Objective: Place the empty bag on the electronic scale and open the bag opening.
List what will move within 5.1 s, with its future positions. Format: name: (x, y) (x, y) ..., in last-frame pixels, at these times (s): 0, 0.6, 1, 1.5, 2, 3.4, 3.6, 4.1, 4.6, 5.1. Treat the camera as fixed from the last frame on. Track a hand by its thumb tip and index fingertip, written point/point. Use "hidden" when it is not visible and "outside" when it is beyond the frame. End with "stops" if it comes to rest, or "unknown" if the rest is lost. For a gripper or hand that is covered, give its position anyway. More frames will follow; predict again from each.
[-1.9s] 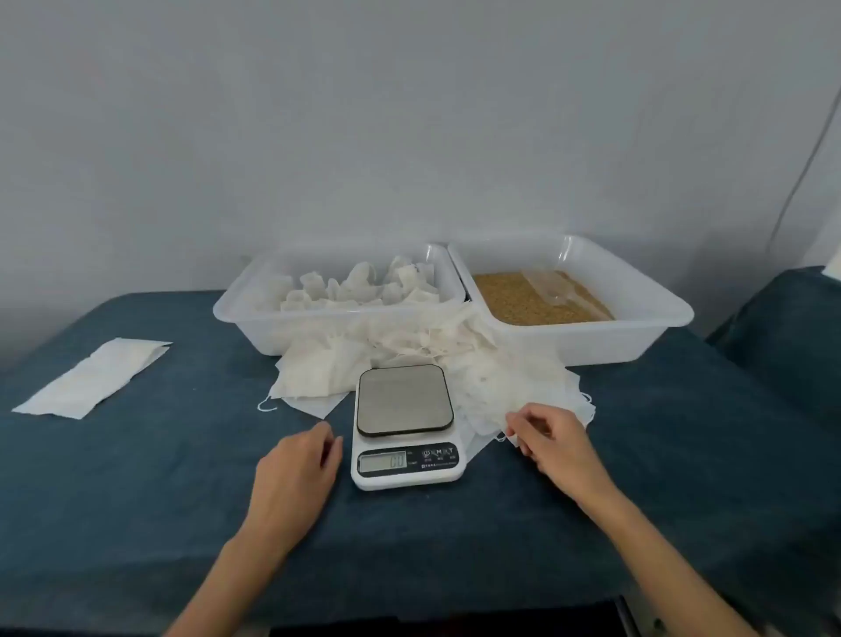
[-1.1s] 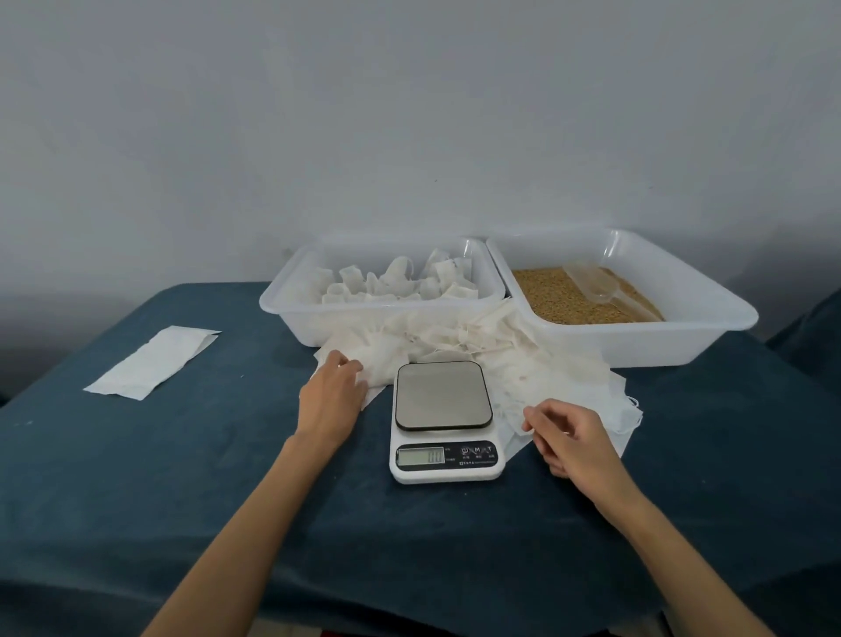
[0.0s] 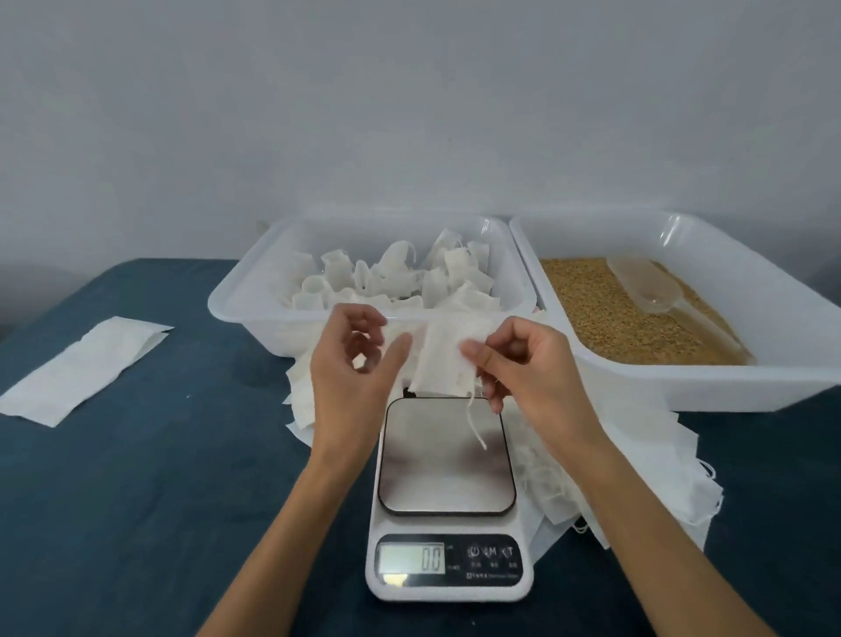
small white drawstring bag: (444, 357) (483, 333) (470, 348) (465, 358) (468, 328) (459, 353) (453, 364) (456, 382) (458, 400) (467, 415)
left hand: (403, 335)/(382, 328) (486, 366)/(478, 377) (459, 349)/(454, 365) (453, 346)/(447, 371) (469, 358)/(485, 350) (479, 391)/(469, 310) (464, 382)/(473, 337) (498, 384)/(491, 356) (507, 399)/(505, 391) (506, 419)/(512, 381)
right hand: (462, 345)/(486, 359) (491, 328)/(488, 364) (486, 327)/(484, 359) (474, 337)/(495, 346) (465, 337)/(463, 338) (478, 314)/(471, 358) (513, 290)/(465, 336) (676, 308)/(717, 293) (455, 406)/(465, 405) (453, 380)/(481, 409)

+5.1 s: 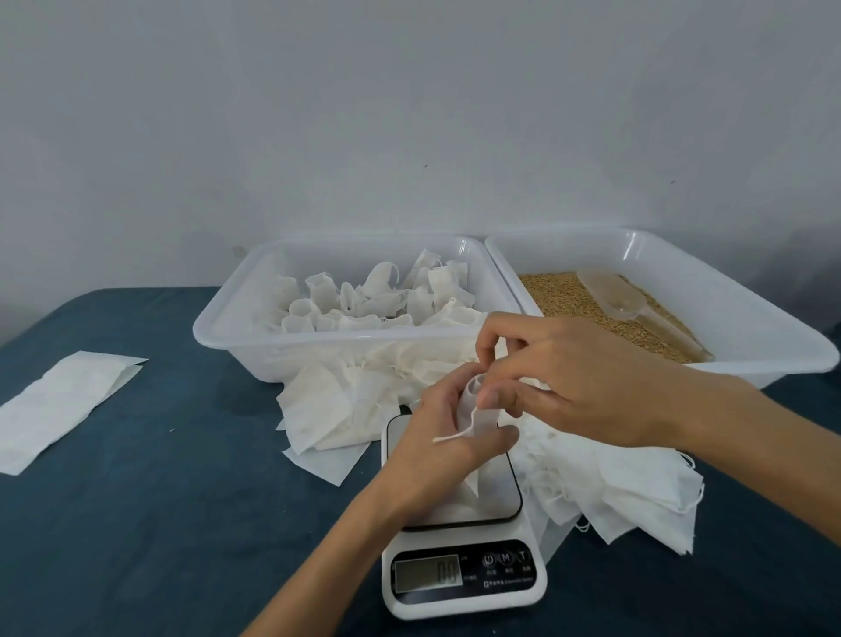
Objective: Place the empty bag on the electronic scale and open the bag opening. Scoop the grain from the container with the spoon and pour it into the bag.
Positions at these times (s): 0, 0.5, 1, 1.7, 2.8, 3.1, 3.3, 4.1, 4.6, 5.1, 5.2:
small white drawstring bag: (476, 423) (470, 428) (474, 429) (469, 425) (465, 419) stops
clear plastic scoop: (635, 307) (635, 307) (635, 307) (633, 303) (613, 339) (566, 322) (571, 318) (613, 308) (560, 350) stops
left hand: (509, 425)/(511, 388) (502, 422)/(505, 388) (510, 431)/(500, 389) (496, 429)/(500, 379) (503, 421)/(498, 374) (501, 420)/(497, 372) (499, 418)/(495, 373) (497, 420)/(489, 373) (498, 424)/(490, 391) (502, 422)/(492, 377) (502, 422)/(491, 376)
right hand: (470, 388)/(489, 415) (458, 440)/(480, 444) (468, 398)/(457, 415) (648, 337)/(671, 332) (639, 332)/(654, 332) (572, 321)/(589, 325) (584, 314)/(600, 318) (643, 317)/(659, 322) (603, 352)/(589, 336) (622, 346)/(595, 326) (620, 345)/(591, 324)

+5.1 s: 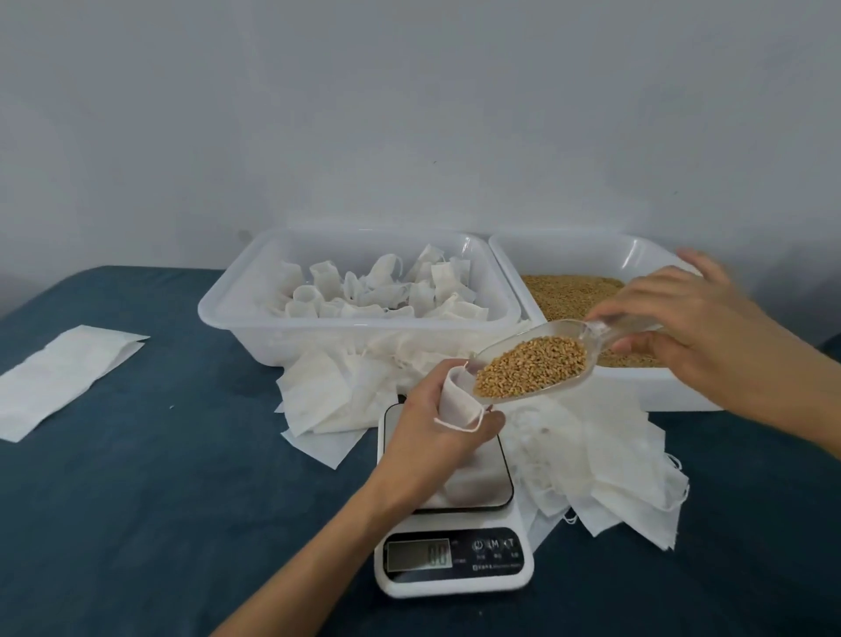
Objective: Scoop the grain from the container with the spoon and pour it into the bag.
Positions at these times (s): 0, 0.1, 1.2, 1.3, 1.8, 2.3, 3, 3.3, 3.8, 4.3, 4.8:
clear plastic scoop: (562, 352) (557, 351) (544, 348) (544, 348) (545, 347) (546, 346) (549, 344) (547, 345) stops
right hand: (619, 346)/(593, 325) (616, 345)/(590, 323) (594, 322)/(584, 312) (603, 329)/(584, 311) (609, 332)/(584, 311) (605, 333)/(585, 311) (609, 331)/(588, 310) (609, 330)/(588, 309) (606, 329)/(588, 305) (605, 329)/(585, 307) (601, 332)/(582, 310)

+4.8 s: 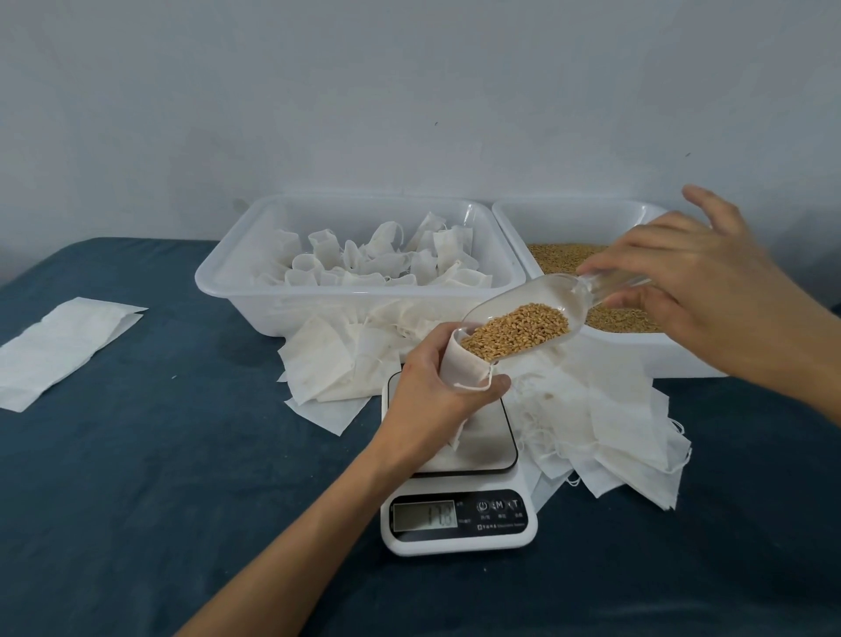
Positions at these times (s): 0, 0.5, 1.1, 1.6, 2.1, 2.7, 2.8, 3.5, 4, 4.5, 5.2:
right hand: (611, 294)/(591, 273) (615, 291)/(592, 269) (616, 289)/(594, 267) (613, 290)/(593, 268) (610, 289)/(592, 271) (603, 278)/(591, 270) (604, 278)/(591, 270) (608, 283)/(590, 268) (605, 283)/(585, 269) (601, 275)/(590, 269) (598, 309)/(581, 287)

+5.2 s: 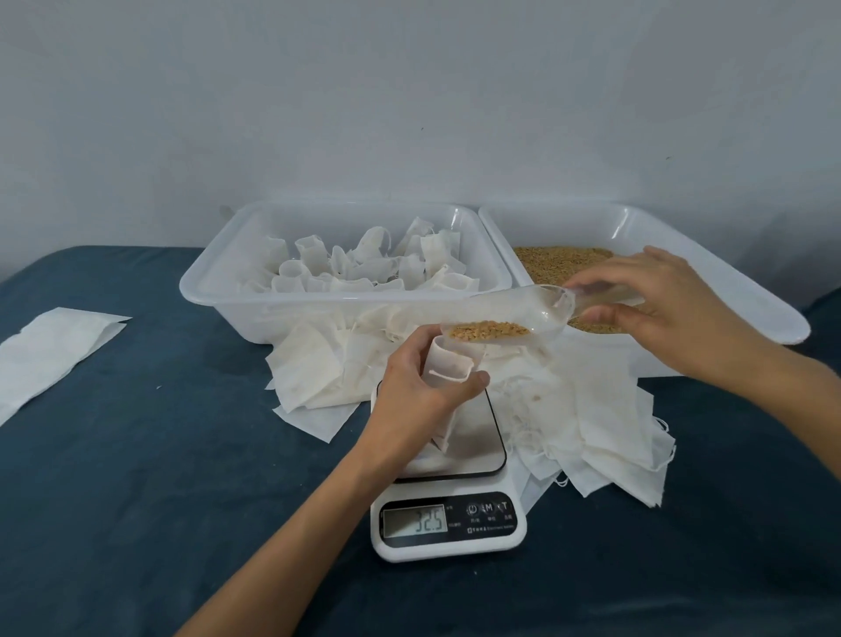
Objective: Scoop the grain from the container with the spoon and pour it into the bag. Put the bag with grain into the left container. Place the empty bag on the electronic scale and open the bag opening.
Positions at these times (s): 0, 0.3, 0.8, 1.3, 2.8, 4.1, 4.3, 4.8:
small white drawstring bag: (447, 381) (450, 377) (454, 377) (403, 225) (412, 265) hidden hidden hidden
clear plastic scoop: (536, 313) (597, 247) (601, 307) stops
small white drawstring bag: hidden hidden hidden hidden (481, 312) (471, 323) (473, 332) (455, 319)
left hand: (487, 373)/(467, 334) (487, 372)/(472, 339) (454, 352)/(476, 362) (400, 203)/(411, 223) (485, 304)/(490, 307) (470, 341)/(458, 343) (475, 340)/(457, 337) (440, 332)/(436, 318)
right hand: (581, 311)/(564, 290) (624, 270)/(623, 255) (623, 308)/(640, 310) (582, 262)/(577, 263) (592, 253)/(583, 256) (472, 313)/(502, 344) (466, 330)/(479, 323) (476, 322)/(471, 324)

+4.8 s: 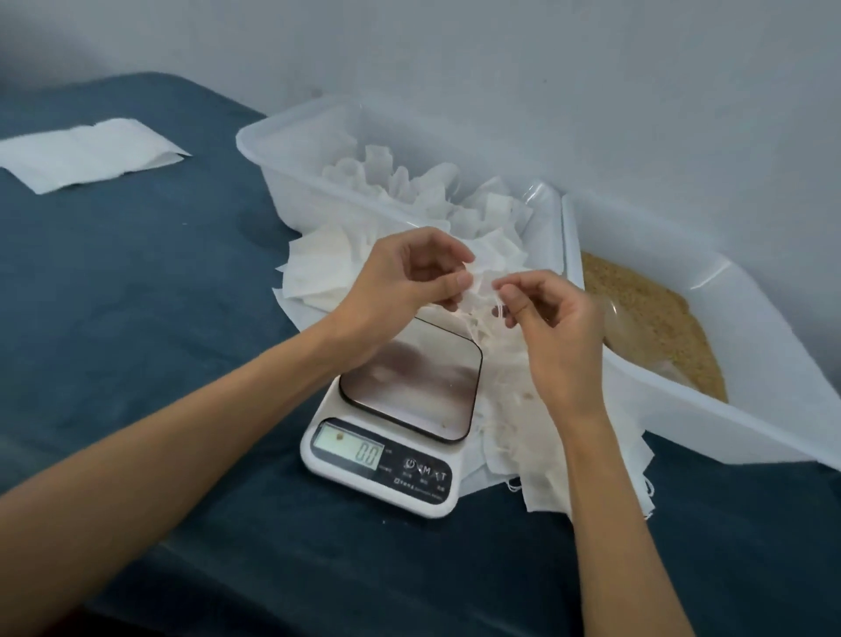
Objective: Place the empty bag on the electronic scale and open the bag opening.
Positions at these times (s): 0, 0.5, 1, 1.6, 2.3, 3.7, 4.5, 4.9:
clear plastic scoop: (631, 339) (631, 339) (631, 339) (631, 339) (631, 339) (631, 339) (631, 339) (651, 348)
small white drawstring bag: (484, 276) (492, 284) (489, 274) (500, 303) (509, 294) (485, 315) (464, 324) (465, 326)
left hand: (462, 283)/(465, 266) (472, 304)/(473, 277) (467, 292)/(468, 257) (481, 304)/(487, 299) (471, 275)/(470, 283) (469, 343)/(503, 282) (505, 346)/(507, 294) (508, 354)/(513, 298)
right hand: (503, 288)/(497, 288) (508, 275)/(514, 277) (498, 275)/(503, 279) (540, 281)/(544, 292) (557, 294)/(548, 311) (536, 289)/(501, 299) (769, 310)/(766, 307) (656, 371)/(682, 363)

